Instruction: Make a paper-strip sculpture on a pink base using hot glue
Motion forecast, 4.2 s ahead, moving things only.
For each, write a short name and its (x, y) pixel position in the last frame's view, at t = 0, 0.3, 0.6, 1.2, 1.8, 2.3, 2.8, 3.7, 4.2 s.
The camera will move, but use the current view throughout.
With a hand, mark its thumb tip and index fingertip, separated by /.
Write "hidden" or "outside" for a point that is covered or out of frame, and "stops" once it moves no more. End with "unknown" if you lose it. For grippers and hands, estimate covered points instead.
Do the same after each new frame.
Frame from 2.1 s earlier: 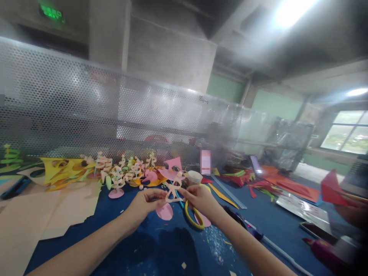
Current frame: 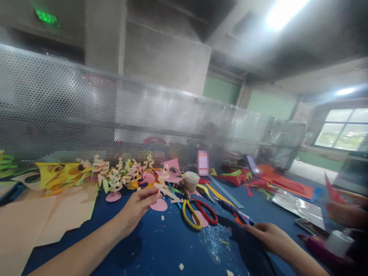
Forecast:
peach paper-strip piece: (166, 192) (167, 192) (167, 190) (165, 189) (165, 187) (165, 189) (168, 193) (169, 197) (173, 200)
blue hot glue gun: (239, 219) (239, 197) (203, 205) (197, 207) (195, 210) (196, 210) (214, 210) (238, 215) (237, 223)
left hand: (161, 195)/(161, 190) (161, 196)/(161, 191) (164, 197)/(163, 191) (166, 198)/(166, 196) (166, 199)/(166, 197) (166, 199)/(166, 196) (164, 197)/(164, 196) (165, 199)/(165, 195) (171, 207)/(170, 205)
right hand: (238, 222)/(254, 239) (231, 203)/(228, 204) (194, 219)/(190, 215) (190, 224)/(186, 222) (189, 225)/(184, 217) (190, 225)/(185, 219) (207, 225)/(201, 217) (237, 223)/(238, 229) (189, 228)/(175, 226)

